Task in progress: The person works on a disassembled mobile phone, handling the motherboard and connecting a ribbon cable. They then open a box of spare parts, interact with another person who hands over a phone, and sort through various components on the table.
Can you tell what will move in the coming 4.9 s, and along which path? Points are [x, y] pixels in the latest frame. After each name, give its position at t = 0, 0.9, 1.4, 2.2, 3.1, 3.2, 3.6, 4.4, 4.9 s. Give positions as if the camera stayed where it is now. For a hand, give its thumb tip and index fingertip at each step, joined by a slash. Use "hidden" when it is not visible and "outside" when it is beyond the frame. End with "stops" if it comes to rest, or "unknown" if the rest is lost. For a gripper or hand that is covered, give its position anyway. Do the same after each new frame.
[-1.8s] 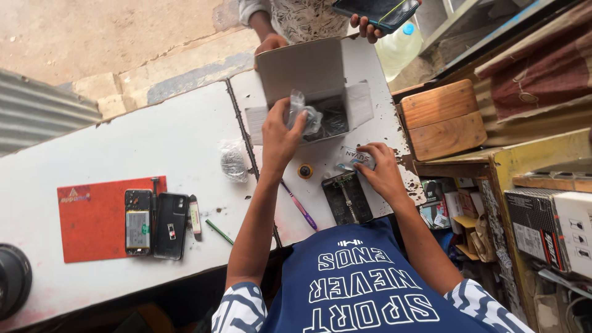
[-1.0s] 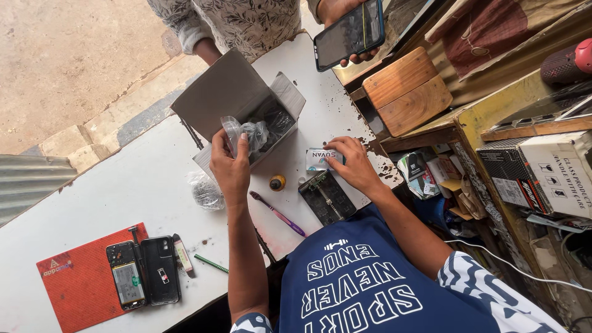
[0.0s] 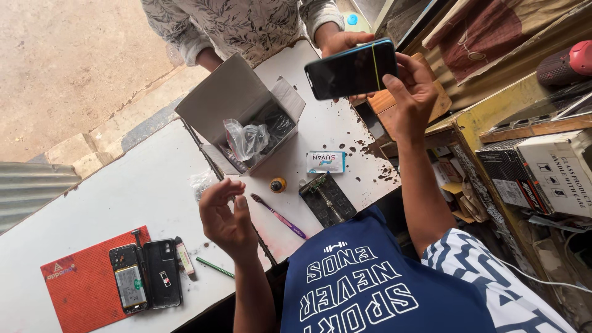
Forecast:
blue-edged black smartphone: [352, 69] [347, 183] [335, 179] [356, 200] [329, 184] [325, 185] [324, 188] [322, 182] [326, 180]
yellow rubber band: [376, 68] [350, 170] [344, 178] [400, 129] hidden hidden hidden hidden hidden
left hand: [240, 195]/[225, 181] [353, 207]/[311, 163] [341, 199]/[306, 165] [350, 222]/[328, 170] [352, 223]/[290, 164] [353, 219]/[289, 163] [354, 216]/[292, 161] [356, 208]/[291, 156] [358, 209]/[290, 159]
right hand: [388, 75]/[395, 54] [366, 155]/[372, 134] [342, 157]/[350, 153] [373, 108]/[366, 105] [349, 192]/[341, 171] [347, 194]/[338, 175] [345, 192]/[337, 172] [350, 181]/[340, 165] [359, 173]/[347, 160]

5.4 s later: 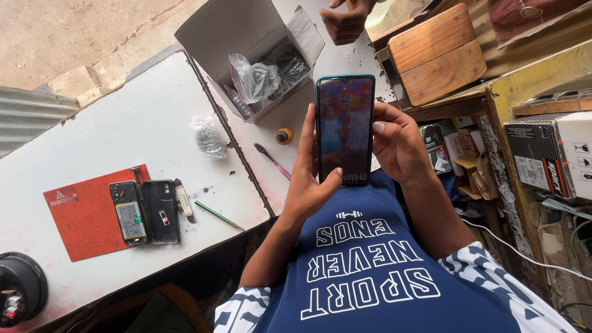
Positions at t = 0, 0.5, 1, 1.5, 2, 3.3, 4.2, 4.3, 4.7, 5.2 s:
blue-edged black smartphone: [345, 130] [341, 127] [345, 120] [347, 118] [346, 119] [345, 124] [345, 151] [345, 151] [344, 154] [346, 145]
left hand: [339, 172]/[307, 106] [304, 131]/[313, 102] [297, 120]/[319, 95] [303, 120]/[319, 91] [307, 129]/[317, 94] [334, 153]/[309, 104] [348, 142]/[327, 119] [346, 143]/[327, 120] [347, 141]/[325, 124] [341, 151]/[316, 139]
right hand: [379, 124]/[365, 109] [394, 97]/[359, 108] [394, 90]/[365, 99] [397, 91]/[366, 99] [398, 93]/[369, 101] [389, 137]/[347, 117] [369, 175]/[351, 148] [369, 177]/[353, 147] [369, 176]/[352, 146] [375, 161]/[354, 140]

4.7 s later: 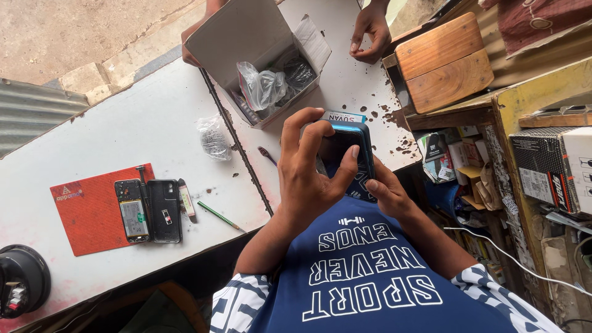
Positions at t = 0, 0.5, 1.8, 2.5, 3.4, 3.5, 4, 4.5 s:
blue-edged black smartphone: [348, 161] [350, 152] [358, 144] [359, 142] [363, 138] [363, 143] [363, 151] [357, 157]
left hand: [352, 149]/[330, 131] [346, 158]/[322, 145] [321, 113]/[345, 106] [324, 108]/[344, 95] [318, 111]/[347, 109] [327, 112]/[351, 108] [351, 129]/[363, 119] [345, 129]/[355, 124]
right hand: [371, 184]/[356, 153] [378, 169]/[358, 147] [384, 156]/[362, 135] [385, 136]/[373, 120] [399, 129]/[382, 120] [402, 125]/[381, 121] [397, 111]/[386, 113] [380, 127]/[374, 124]

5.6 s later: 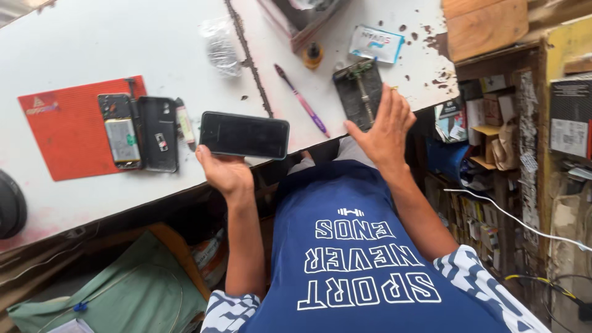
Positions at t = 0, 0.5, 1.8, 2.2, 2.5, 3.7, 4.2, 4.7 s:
blue-edged black smartphone: [243, 136] [237, 115] hidden hidden hidden [240, 108] stops
screen protector in translucent sleeve: hidden hidden hidden [464, 228] [464, 231] [371, 181] outside [446, 174]
screen protector in translucent sleeve: hidden hidden hidden hidden hidden [369, 168] [344, 163] [354, 164]
black circuit board holder: [361, 93] [365, 79] hidden hidden hidden [369, 87] stops
left hand: [201, 150]/[207, 135] [209, 128]/[208, 125] [302, 186]/[295, 200] [300, 188]/[295, 202] [302, 190]/[296, 203] [350, 172]/[351, 167] [324, 162]/[326, 157] [331, 159]/[337, 155]
right hand: [346, 124]/[387, 84] [360, 121]/[390, 76] [482, 234]/[484, 230] [481, 226]/[477, 225] [479, 230]/[471, 229] [410, 172]/[415, 164] outside [501, 175]/[522, 171]

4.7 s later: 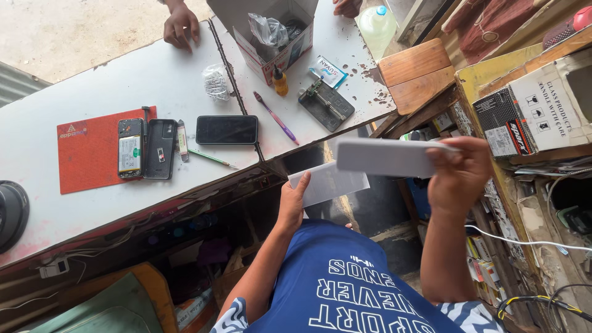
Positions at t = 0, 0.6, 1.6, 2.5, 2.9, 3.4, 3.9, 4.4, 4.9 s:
screen protector in translucent sleeve: [393, 158] [326, 183] [345, 171] [326, 177] [331, 173] [339, 180] [343, 183] [342, 183] [338, 184]
screen protector in translucent sleeve: [328, 182] [329, 193] [347, 185] [329, 190] [337, 186] [341, 193] [345, 195] stops
left hand: [307, 175]/[313, 177] [324, 178]/[327, 178] [325, 169]/[328, 171] [319, 173]/[321, 174] [317, 171]/[321, 172] [325, 176]/[327, 176] [329, 178]/[334, 179] [328, 179]/[332, 180] [325, 179]/[329, 179]
right hand: [434, 149]/[451, 145] [337, 165]/[385, 169] [399, 154]/[384, 146] [326, 170]/[376, 167] [351, 154]/[349, 140] [370, 179]/[366, 170] [371, 184]/[365, 176] [370, 184]/[364, 177] [444, 187]/[395, 139]

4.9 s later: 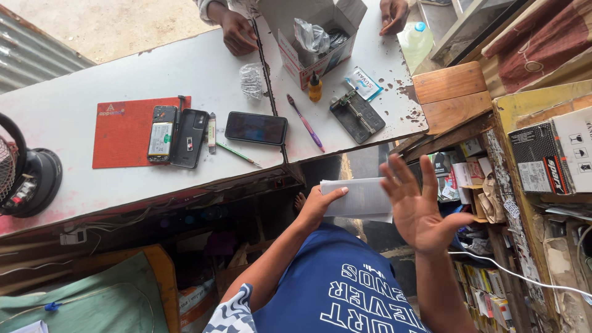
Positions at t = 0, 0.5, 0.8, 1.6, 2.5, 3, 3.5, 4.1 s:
screen protector in translucent sleeve: [356, 196] [342, 195] [343, 190] [336, 193] [337, 182] [330, 185] [329, 185] [338, 185]
screen protector in translucent sleeve: [359, 211] hidden hidden hidden hidden hidden hidden [341, 201]
left hand: [344, 190]/[348, 190] [336, 189]/[339, 189] [330, 186]/[335, 185] [326, 180]/[326, 176] [323, 177]/[328, 176] [324, 178]/[328, 179] stops
right hand: [471, 218]/[424, 160] [360, 209]/[352, 137] [324, 201]/[329, 145] [290, 170]/[278, 149] [284, 156]/[280, 129] [377, 118]/[335, 110] [368, 113]/[336, 119] [316, 173]/[307, 138]

